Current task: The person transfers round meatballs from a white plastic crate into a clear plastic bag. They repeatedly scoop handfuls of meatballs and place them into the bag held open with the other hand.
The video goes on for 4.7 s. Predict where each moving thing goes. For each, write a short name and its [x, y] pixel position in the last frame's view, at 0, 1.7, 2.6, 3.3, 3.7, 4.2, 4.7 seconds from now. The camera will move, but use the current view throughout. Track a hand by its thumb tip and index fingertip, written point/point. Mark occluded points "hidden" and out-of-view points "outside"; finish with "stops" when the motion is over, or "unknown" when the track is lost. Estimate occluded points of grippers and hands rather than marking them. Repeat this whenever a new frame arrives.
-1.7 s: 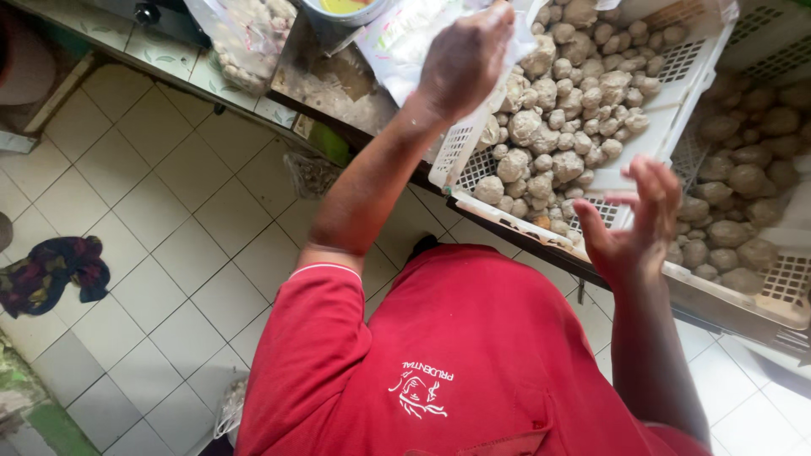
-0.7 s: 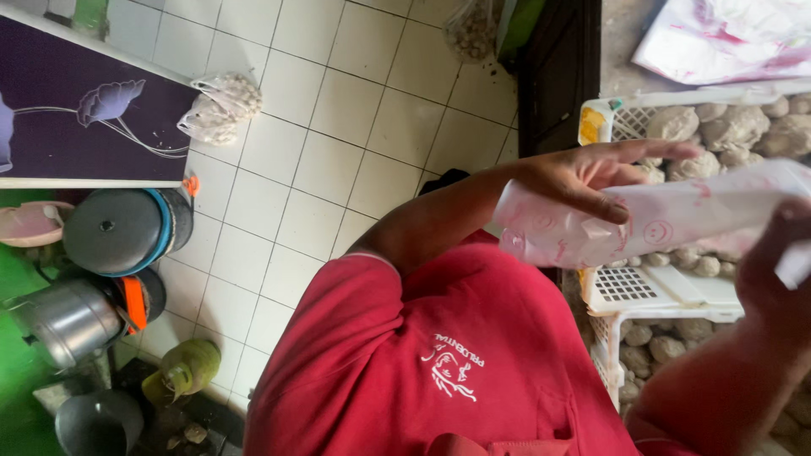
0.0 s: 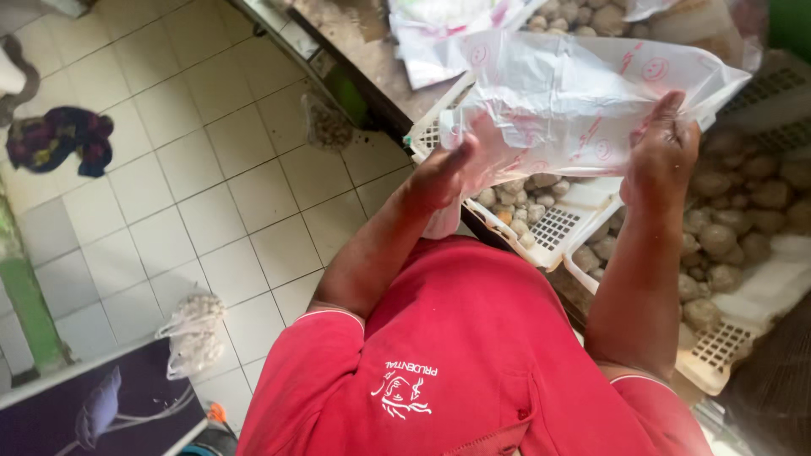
translucent plastic bag with red print: [577, 108] outside [537, 160] [549, 161] [554, 158] stops
left hand: [462, 118]/[501, 105] [645, 58]/outside [577, 130]/[625, 84] [554, 196]/[589, 155] [557, 196]/[593, 153] stops
right hand: [679, 90]/[661, 98] [747, 75]/[763, 68] [561, 182]/[590, 150] [641, 245]/[666, 229] [661, 235]/[670, 226] [643, 186]/[667, 163] [662, 186]/[658, 182]

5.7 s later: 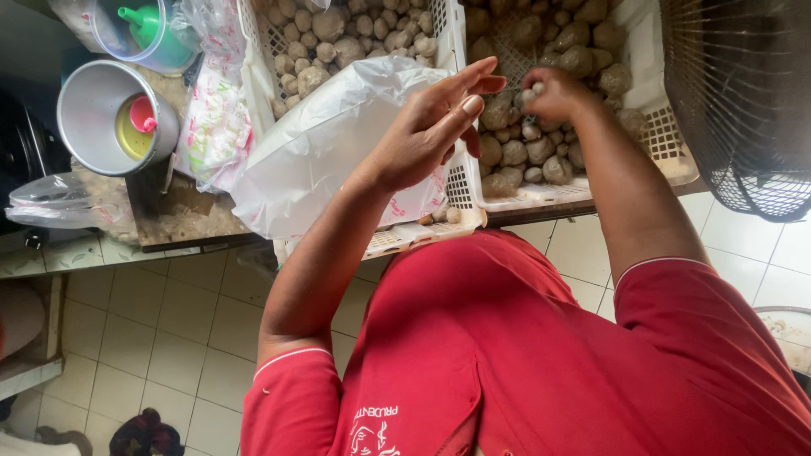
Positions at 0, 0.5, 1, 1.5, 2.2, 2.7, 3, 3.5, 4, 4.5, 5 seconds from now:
translucent plastic bag with red print: [340, 146] [333, 151] [333, 153] [337, 140] [333, 147] [383, 132] [386, 153] [398, 186] [370, 182] [372, 175] [360, 168]
handful of small meatballs: [532, 92] [534, 86] [537, 79] [555, 77] [514, 66] [480, 117] [454, 155] hidden hidden hidden hidden
left hand: [476, 105]/[487, 61] [468, 117]/[483, 74] [465, 117]/[485, 77] [457, 113]/[481, 70] [443, 131]/[474, 93] [484, 188]/[549, 170] [284, 256]/[341, 180] [352, 302]/[356, 222] [354, 279]/[349, 220] [358, 269]/[357, 212] [364, 219]/[359, 167]
right hand: [525, 112]/[524, 95] [520, 101]/[517, 99] [546, 59]/[533, 49] [554, 56]/[558, 57] [516, 55]/[509, 43] [452, 130]/[429, 122] [465, 122]/[454, 114] [505, 215]/[479, 213] [531, 145]/[512, 124] [501, 97]/[519, 70] [488, 139]/[496, 105]

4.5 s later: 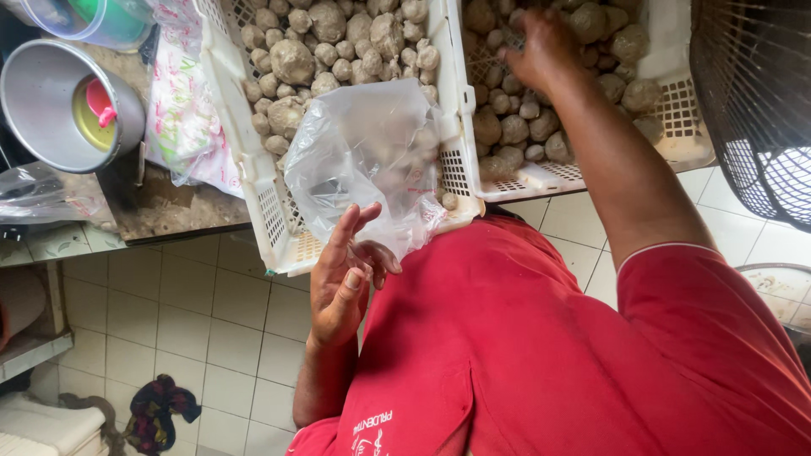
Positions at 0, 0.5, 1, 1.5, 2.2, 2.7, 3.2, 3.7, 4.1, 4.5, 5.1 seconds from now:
translucent plastic bag with red print: [365, 165] [350, 161] [387, 74] [354, 150] [334, 160] [336, 169] [327, 178] [330, 150] [350, 131] [351, 148] [366, 136]
handful of small meatballs: hidden hidden hidden [545, 52] [566, 86] [524, 104] [485, 121] [396, 152] hidden hidden hidden
left hand: [358, 270]/[351, 207] [361, 219]/[350, 159] [594, 18]/outside [354, 220]/[365, 172] [333, 262]/[340, 191] [337, 260]/[344, 200] [325, 272]/[342, 204] [285, 261]/[310, 171] [300, 242]/[334, 149] [332, 241]/[337, 170] [338, 240]/[335, 178]
right hand: [498, 56]/[517, 23] [485, 104]/[493, 65] [486, 79]/[479, 54] [578, 23]/[539, 19] [552, 81]/[550, 64] [507, 82]/[507, 72] [493, 124]/[458, 104] [394, 112]/[365, 123] [428, 81]/[401, 89] [530, 54]/[542, 23] [500, 44]/outside

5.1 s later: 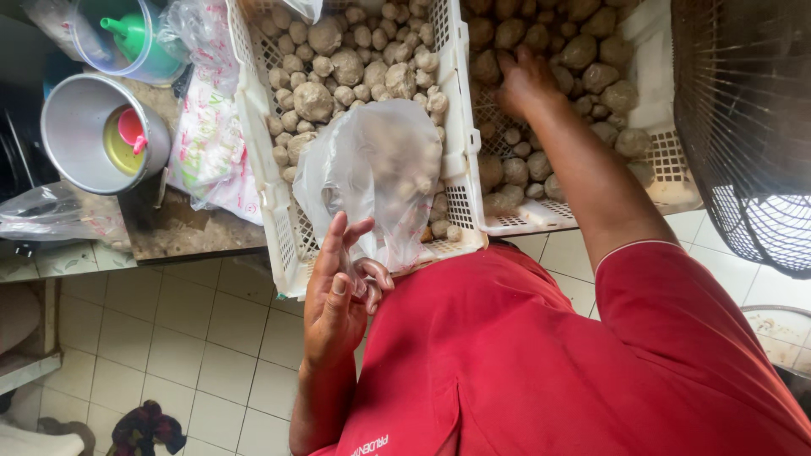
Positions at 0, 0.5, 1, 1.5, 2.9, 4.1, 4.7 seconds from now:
translucent plastic bag with red print: [370, 180] [368, 177] [360, 188] [357, 196] [368, 197] stops
handful of small meatballs: hidden [517, 70] [520, 89] [523, 111] hidden hidden hidden
left hand: [339, 274]/[339, 214] [333, 279]/[335, 217] [332, 282]/[338, 219] [326, 288]/[334, 223] [305, 312]/[330, 239] [319, 315]/[344, 241] [317, 314]/[342, 242]
right hand: [497, 96]/[501, 52] [504, 89]/[506, 80] [497, 134]/[486, 122] [524, 98]/[510, 85] [549, 156]/[543, 144] [543, 138]/[556, 112] [567, 163]/[540, 136]

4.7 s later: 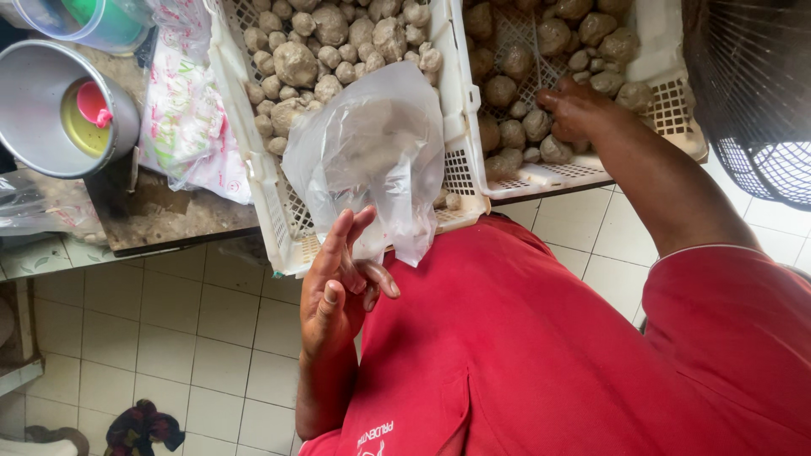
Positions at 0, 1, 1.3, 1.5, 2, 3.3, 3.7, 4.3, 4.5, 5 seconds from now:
translucent plastic bag with red print: [367, 157] [350, 169] [358, 162] [352, 163] [361, 155] [360, 158] [362, 151] [369, 150] [364, 151] [352, 149]
handful of small meatballs: hidden [481, 183] [507, 178] [557, 92] hidden hidden hidden hidden hidden hidden
left hand: [328, 288]/[346, 213] [327, 265]/[349, 179] [309, 279]/[332, 198] [302, 285]/[327, 206] [308, 278]/[331, 204] [301, 293]/[328, 212] [302, 279]/[330, 208] [292, 277]/[324, 203] [294, 277]/[323, 204] [292, 284]/[317, 207]
right hand: [566, 129]/[537, 102] [514, 142]/[464, 144] [552, 174]/[506, 159] [551, 79]/[534, 75] [513, 114]/[510, 91] [536, 93]/[542, 67] [562, 70]/[589, 13] [534, 87]/[543, 66] [568, 91]/[586, 31] [561, 89]/[580, 35]

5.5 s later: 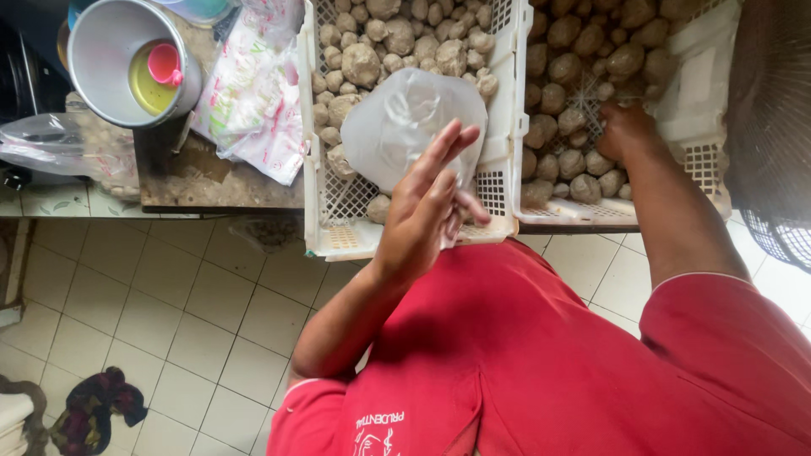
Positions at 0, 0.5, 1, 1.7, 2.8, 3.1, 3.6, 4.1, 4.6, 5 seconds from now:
translucent plastic bag with red print: [412, 133] [423, 143] [404, 167] [424, 167] [427, 199] [427, 195] [431, 191] [424, 189] [417, 188] [417, 193]
handful of small meatballs: hidden [622, 133] [461, 225] hidden hidden hidden hidden hidden hidden hidden
left hand: [448, 177]/[452, 122] [416, 185]/[434, 136] [374, 255]/[409, 179] [375, 268]/[383, 193] [383, 260]/[356, 210] [384, 264]/[365, 214] [379, 260]/[376, 214] [365, 262]/[369, 222] [367, 261]/[376, 223] [374, 254]/[386, 217]
right hand: [595, 138]/[605, 112] [664, 126]/[635, 100] [505, 216]/[437, 193] [491, 192]/[471, 175] [598, 125]/[601, 104] [624, 111]/[625, 97] [584, 75]/[619, 37] [590, 84]/[613, 42] [592, 95]/[602, 66] [687, 69]/[676, 57]

